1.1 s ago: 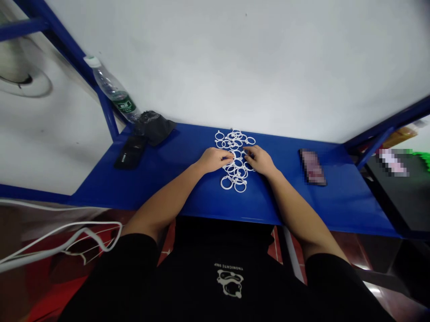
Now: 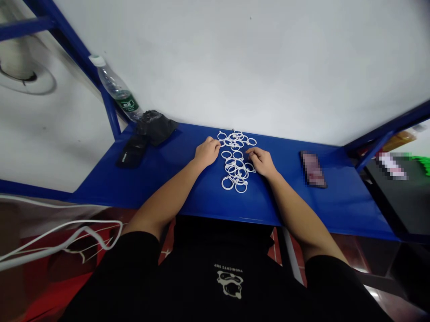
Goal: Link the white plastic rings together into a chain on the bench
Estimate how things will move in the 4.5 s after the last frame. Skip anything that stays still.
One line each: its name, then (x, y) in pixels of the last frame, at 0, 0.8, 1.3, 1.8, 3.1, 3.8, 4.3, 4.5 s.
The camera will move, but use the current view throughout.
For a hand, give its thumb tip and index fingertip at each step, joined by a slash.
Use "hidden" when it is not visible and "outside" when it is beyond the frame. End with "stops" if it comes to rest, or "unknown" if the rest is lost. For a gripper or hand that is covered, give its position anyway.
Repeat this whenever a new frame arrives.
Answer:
white plastic ring: (252, 141) (252, 141) (252, 142) (251, 149) (253, 151) (248, 154) hidden hidden
left hand: (218, 146)/(220, 147) (223, 145)/(228, 142) (225, 148)/(230, 146) (221, 150)/(228, 154) (226, 155)/(229, 154) (226, 150)/(229, 149) (222, 151)/(226, 152) (222, 151)/(226, 154)
right hand: (251, 153)/(245, 153) (255, 156)/(249, 155) (253, 151)/(251, 141) (252, 151)/(247, 149) (256, 152)/(251, 156) (249, 156)/(244, 155) (242, 157)/(236, 150) (242, 157)/(237, 152)

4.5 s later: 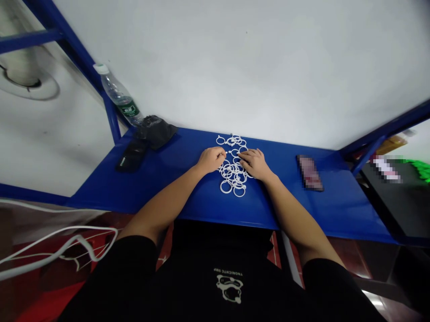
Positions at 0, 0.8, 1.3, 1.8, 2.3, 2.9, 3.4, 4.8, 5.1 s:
white plastic ring: hidden hidden hidden hidden hidden hidden hidden (240, 141) (235, 148)
left hand: (221, 155)/(225, 158) (221, 155)/(229, 153) (224, 157)/(230, 158) (226, 156)/(230, 157) (229, 159)/(234, 151) (230, 155)/(232, 153) (227, 157)/(231, 156) (228, 157)/(232, 155) (222, 155)/(228, 148)
right hand: (240, 161)/(235, 156) (248, 155)/(244, 151) (245, 160)/(242, 155) (246, 162)/(242, 159) (242, 166)/(236, 165) (246, 155)/(240, 155) (254, 156)/(249, 158) (244, 149)/(238, 138) (240, 154)/(229, 151)

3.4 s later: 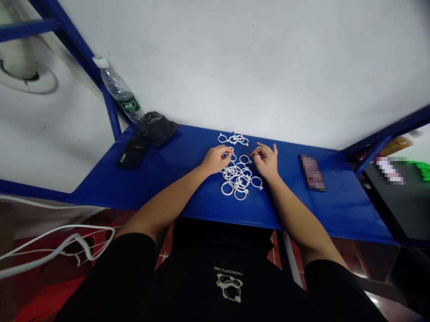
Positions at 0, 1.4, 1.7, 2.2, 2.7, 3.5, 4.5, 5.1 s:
white plastic ring: hidden (242, 140) (236, 147) (243, 147) (242, 151) hidden hidden hidden
left hand: (229, 155)/(232, 155) (230, 156)/(233, 153) (224, 154)/(230, 146) (230, 153)/(233, 145) (230, 153)/(232, 148) (225, 152)/(232, 150) (225, 158)/(234, 151) (227, 151)/(230, 149)
right hand: (256, 155)/(251, 157) (245, 148)/(240, 136) (241, 152)/(231, 150) (244, 154)/(244, 153) (243, 150)/(238, 147) (251, 153)/(247, 150) (249, 157)/(244, 156) (250, 158)/(245, 162)

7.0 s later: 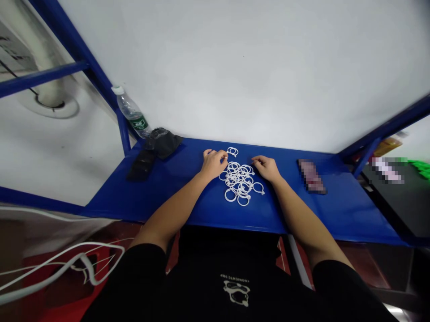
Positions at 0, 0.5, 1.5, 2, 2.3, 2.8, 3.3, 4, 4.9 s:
white plastic ring: (255, 160) (255, 161) (245, 162) hidden hidden hidden hidden hidden hidden
white plastic ring: (231, 150) (231, 150) (231, 150) (233, 154) (236, 156) (237, 161) hidden hidden hidden
white plastic ring: hidden hidden hidden hidden hidden hidden (243, 164) (251, 162) (253, 160)
left hand: (225, 159)/(227, 158) (223, 161)/(228, 163) (232, 164)/(234, 165) (229, 159)/(231, 161) (229, 161)/(230, 164) (232, 162)/(234, 156) (235, 168)/(238, 168) (235, 174)/(238, 174) (236, 173)/(239, 173)
right hand: (255, 161)/(251, 160) (257, 163)/(251, 164) (250, 158)/(240, 155) (237, 157)/(230, 154) (238, 157)/(233, 154) (239, 164)/(234, 159) (242, 170)/(241, 162) (250, 165)/(245, 163) (257, 167)/(249, 169)

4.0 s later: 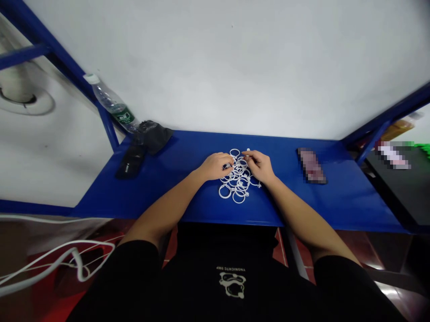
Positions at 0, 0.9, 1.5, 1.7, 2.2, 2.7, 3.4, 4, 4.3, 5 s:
white plastic ring: hidden (235, 153) (235, 152) (233, 149) (232, 150) (229, 152) (220, 145) (224, 151) (224, 146) hidden
left hand: (231, 167)/(234, 166) (232, 166)/(236, 166) (227, 157)/(236, 156) (227, 154)/(233, 151) (226, 157)/(231, 155) (225, 153)/(226, 153) (222, 149)/(226, 143) (219, 153)/(228, 153) (218, 154)/(228, 148) (233, 164)/(232, 153)

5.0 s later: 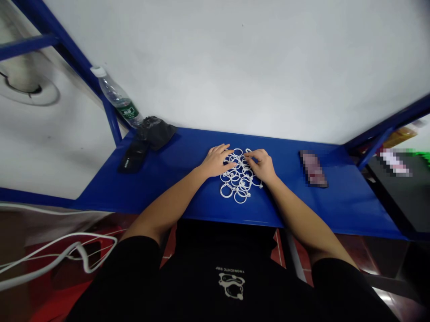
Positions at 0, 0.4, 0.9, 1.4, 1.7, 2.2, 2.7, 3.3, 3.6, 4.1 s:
white plastic ring: (248, 153) (243, 152) (240, 157) (245, 155) hidden hidden hidden hidden hidden hidden
white plastic ring: hidden hidden hidden hidden hidden hidden hidden (241, 163) (241, 165) (260, 150)
left hand: (235, 163)/(234, 152) (235, 165)/(235, 155) (235, 164)/(235, 159) (233, 159)/(232, 159) (235, 160)/(234, 158) (238, 163)/(238, 163) (239, 164)/(237, 165) (238, 163)/(237, 166) (238, 163)/(236, 167) (229, 155)/(230, 156)
right hand: (246, 157)/(243, 155) (237, 167)/(234, 157) (238, 167)/(235, 163) (246, 160)/(239, 155) (242, 163)/(237, 159) (241, 164)/(237, 161) (242, 165)/(237, 164) (242, 165)/(239, 165) (241, 165)/(238, 166) (259, 150)/(256, 150)

